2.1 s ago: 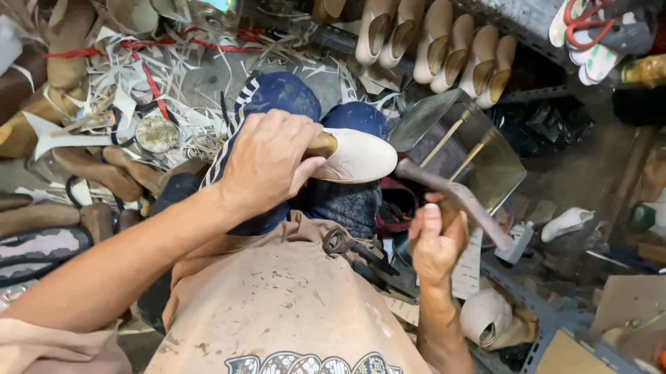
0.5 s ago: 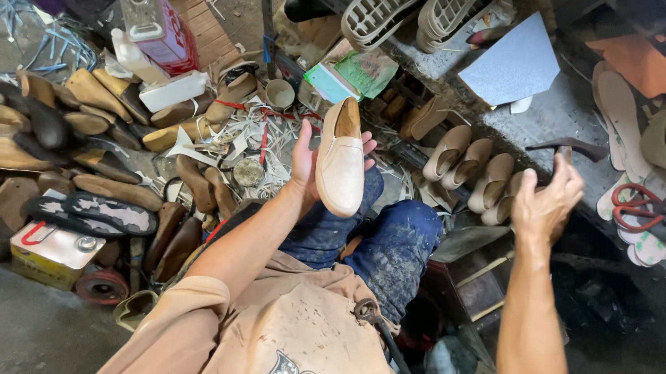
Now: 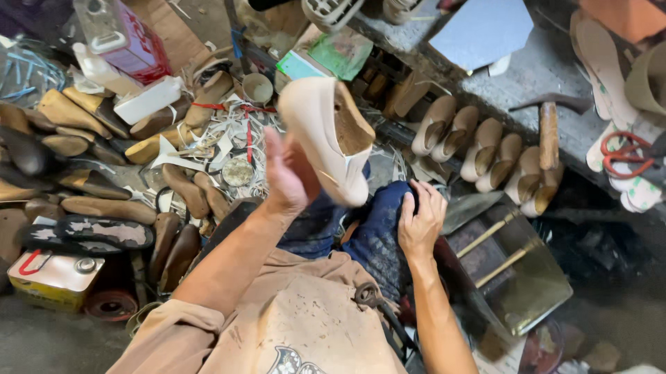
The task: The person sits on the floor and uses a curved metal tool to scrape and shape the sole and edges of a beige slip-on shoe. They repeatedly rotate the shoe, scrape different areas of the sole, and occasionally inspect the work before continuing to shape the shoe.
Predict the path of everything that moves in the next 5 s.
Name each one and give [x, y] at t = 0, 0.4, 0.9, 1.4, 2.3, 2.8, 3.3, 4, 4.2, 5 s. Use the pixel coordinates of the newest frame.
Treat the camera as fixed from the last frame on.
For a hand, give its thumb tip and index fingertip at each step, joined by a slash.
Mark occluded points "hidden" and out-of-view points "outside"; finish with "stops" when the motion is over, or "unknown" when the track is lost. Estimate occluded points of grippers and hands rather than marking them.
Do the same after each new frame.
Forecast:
beige slip-on shoe on a wooden last: [325, 140] [343, 203] [349, 216] [367, 213] [367, 209] [352, 208] [360, 208] [362, 210] [361, 202] [362, 198]
dark metal lasting pincers: [380, 308] [380, 308] [380, 308] [380, 308] [380, 308] [371, 317] [405, 283] [408, 265] [405, 271] [394, 279]
left hand: [260, 126]/[310, 96] [341, 219]/[351, 181] [342, 234]/[359, 194] [355, 258]/[369, 186] [365, 227]/[398, 191] [373, 235]/[383, 212] [367, 234]/[393, 204] [376, 231]/[392, 201] [374, 222]/[394, 193] [374, 217]/[388, 192]
right hand: [409, 192]/[412, 180] [409, 191]/[411, 179] [398, 202]/[395, 189] [411, 209]/[395, 196] [401, 210]/[410, 204] [374, 328]/[383, 318] [393, 294]/[389, 278] [403, 283]/[404, 283] [407, 286]/[402, 285] [391, 292]/[398, 271]

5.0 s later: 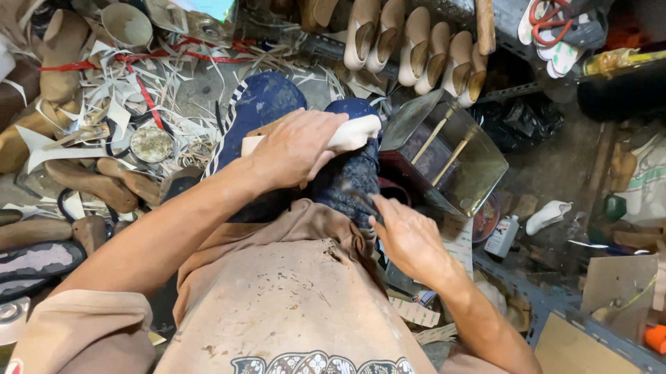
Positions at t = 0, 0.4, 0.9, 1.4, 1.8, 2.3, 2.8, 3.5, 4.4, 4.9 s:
beige slip-on shoe on a wooden last: [314, 135] [323, 161] [328, 194] [327, 192] [314, 143] [316, 139] [330, 153] [322, 154] stops
dark metal lasting pincers: [369, 208] [351, 242] [351, 242] [351, 242] [343, 248] [360, 227] [347, 239] stops
left hand: [335, 153]/[343, 121] [309, 138]/[330, 120] [321, 174]/[322, 147] [337, 195]/[330, 166] [328, 165]/[346, 128] [330, 159]/[342, 127] [349, 159]/[331, 90] outside outside outside
right hand: [373, 223]/[372, 200] [376, 223]/[371, 202] [353, 156]/[362, 126] [359, 168]/[371, 131] [357, 255]/[355, 253] [365, 243]/[366, 233] [429, 93]/[427, 77] outside outside outside

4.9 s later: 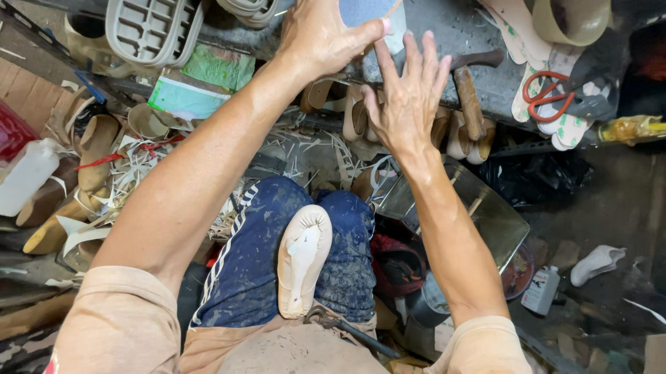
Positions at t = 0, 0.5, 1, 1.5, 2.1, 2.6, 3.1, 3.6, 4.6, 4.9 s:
beige slip-on shoe on a wooden last: [303, 260] [305, 261] [302, 266] [305, 265] [304, 266] [307, 261] [325, 260] [305, 245] [305, 254] [311, 247]
dark metal lasting pincers: [346, 327] [346, 327] [346, 327] [346, 327] [346, 327] [346, 327] [364, 333] [390, 321] [360, 304] [361, 293]
right hand: [369, 87]/[382, 47] [314, 272]/[312, 253] [293, 285]/[296, 258] [290, 291]/[291, 257] [296, 285]/[296, 250] [303, 300]/[295, 276] [376, 339]/[373, 328] [373, 332]/[364, 333] [356, 329]/[355, 318] [357, 317]/[355, 315]

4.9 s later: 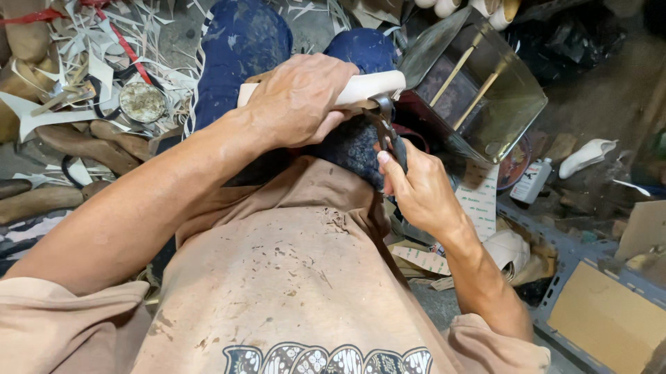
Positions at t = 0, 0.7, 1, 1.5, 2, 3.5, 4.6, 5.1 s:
beige slip-on shoe on a wooden last: [323, 91] [334, 83] [331, 84] [327, 92] [319, 100] [323, 98] [322, 99] [318, 108]
dark metal lasting pincers: [387, 129] [395, 109] [390, 105] [385, 130] [376, 148] [391, 140] [396, 138] [364, 178]
left hand: [350, 117]/[346, 89] [362, 105]/[378, 65] [356, 107]/[360, 79] [356, 112]/[377, 78] [366, 119]/[365, 87] [359, 110]/[370, 88] [369, 116]/[369, 93] [375, 120]/[362, 102]
right hand: [383, 155]/[378, 159] [389, 145]/[383, 151] [384, 139]/[385, 158] [380, 155]/[378, 167] [373, 157]/[377, 162] [389, 167]/[388, 164] [404, 155]/[395, 153] [369, 191]/[372, 191]

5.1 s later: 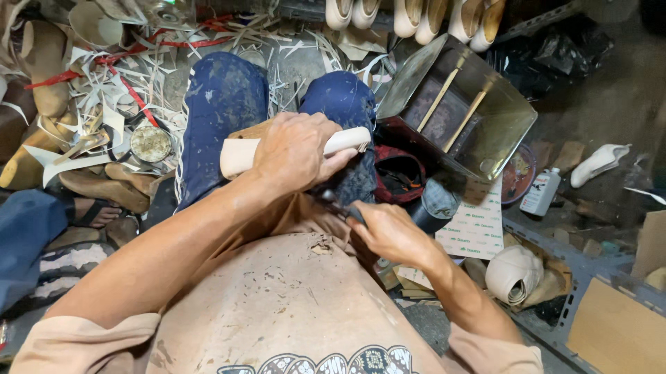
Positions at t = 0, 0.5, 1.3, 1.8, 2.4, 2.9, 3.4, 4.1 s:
beige slip-on shoe on a wooden last: [296, 148] [290, 141] [297, 135] [293, 140] [302, 130] [299, 125] [289, 128] [296, 122]
cobbler's hammer with wooden handle: hidden outside [406, 179] [391, 172] [392, 167] [387, 149] [377, 163] [377, 154]
dark metal lasting pincers: [343, 210] [331, 242] stops
left hand: [349, 156]/[337, 139] [343, 141]/[321, 133] [319, 147]/[333, 120] [323, 146]/[327, 117] [331, 142]/[335, 111] [316, 120]/[317, 91] [320, 102]/[332, 86] [308, 94]/[313, 99]
right hand: [351, 221]/[356, 221] outside [382, 167]/[385, 155] [366, 161]/[378, 156] [361, 146]/[375, 146] [366, 134]/[370, 136] [359, 138]/[368, 134] [360, 139]/[362, 136]

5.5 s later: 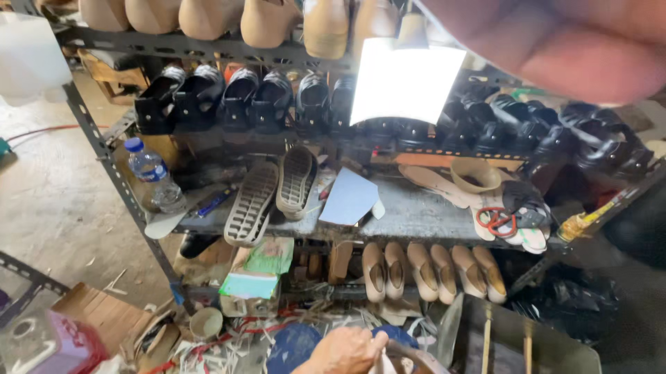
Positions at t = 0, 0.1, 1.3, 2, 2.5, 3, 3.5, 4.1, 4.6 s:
beige slip-on shoe on a wooden last: [380, 364] outside outside outside outside [336, 365] [337, 364] [334, 366] [338, 371]
left hand: [372, 359]/[375, 351] [369, 368]/[373, 346] outside outside outside outside/[338, 331] outside/[359, 341] [353, 368]/[362, 344] outside/[364, 349]

